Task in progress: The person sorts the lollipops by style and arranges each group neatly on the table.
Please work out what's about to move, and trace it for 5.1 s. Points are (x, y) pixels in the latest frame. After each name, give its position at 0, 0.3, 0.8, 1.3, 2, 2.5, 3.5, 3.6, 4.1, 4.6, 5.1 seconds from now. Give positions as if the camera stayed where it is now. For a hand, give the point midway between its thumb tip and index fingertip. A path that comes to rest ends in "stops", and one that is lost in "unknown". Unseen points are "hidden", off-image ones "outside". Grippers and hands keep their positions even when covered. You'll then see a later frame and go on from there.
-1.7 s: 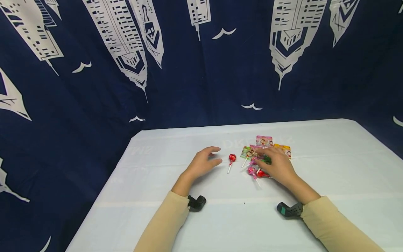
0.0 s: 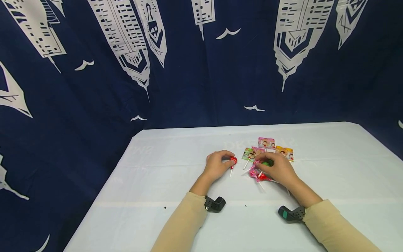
small red lollipop: (234, 162) (234, 162) (233, 161) (229, 157) (207, 153) (191, 151) stops
left hand: (239, 158) (239, 159) (239, 158) (235, 155) (211, 151) (195, 148) stops

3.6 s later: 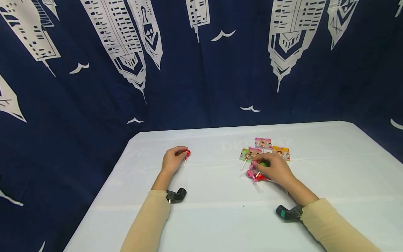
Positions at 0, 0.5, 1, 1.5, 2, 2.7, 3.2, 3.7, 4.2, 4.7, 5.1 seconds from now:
small pink lollipop: (254, 164) (254, 163) (254, 163) (256, 160) (253, 155) (233, 147) (215, 149) (204, 152) (198, 154) (195, 153) (194, 153)
right hand: (258, 163) (258, 163) (258, 162) (260, 158) (256, 154) (235, 146) (218, 146) (207, 150) (202, 153) stops

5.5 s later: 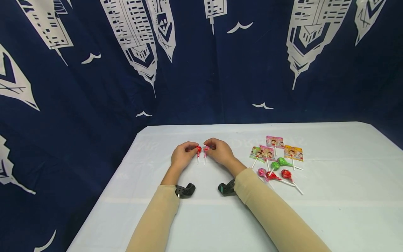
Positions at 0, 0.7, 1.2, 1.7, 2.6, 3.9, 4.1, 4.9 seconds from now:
right hand: (209, 147) (209, 148) (210, 147) (211, 147) (243, 157) (262, 168) (262, 170) (262, 173)

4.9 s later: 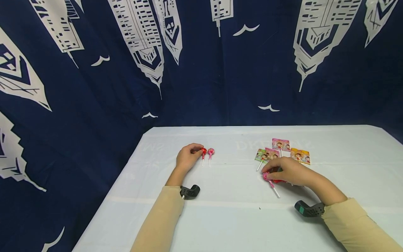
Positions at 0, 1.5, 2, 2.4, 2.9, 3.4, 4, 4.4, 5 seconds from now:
magenta round lollipop: (266, 176) (260, 167) (256, 164) (251, 163) (241, 159) (230, 155) (223, 152) (222, 153) (219, 153)
right hand: (268, 175) (262, 165) (258, 163) (254, 162) (244, 158) (233, 153) (226, 150) stops

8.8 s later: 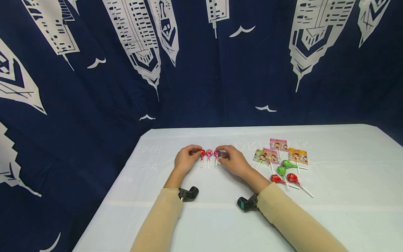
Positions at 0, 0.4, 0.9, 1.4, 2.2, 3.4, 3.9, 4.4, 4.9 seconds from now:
right hand: (222, 155) (222, 156) (233, 158) (256, 161) (271, 169) (276, 178) stops

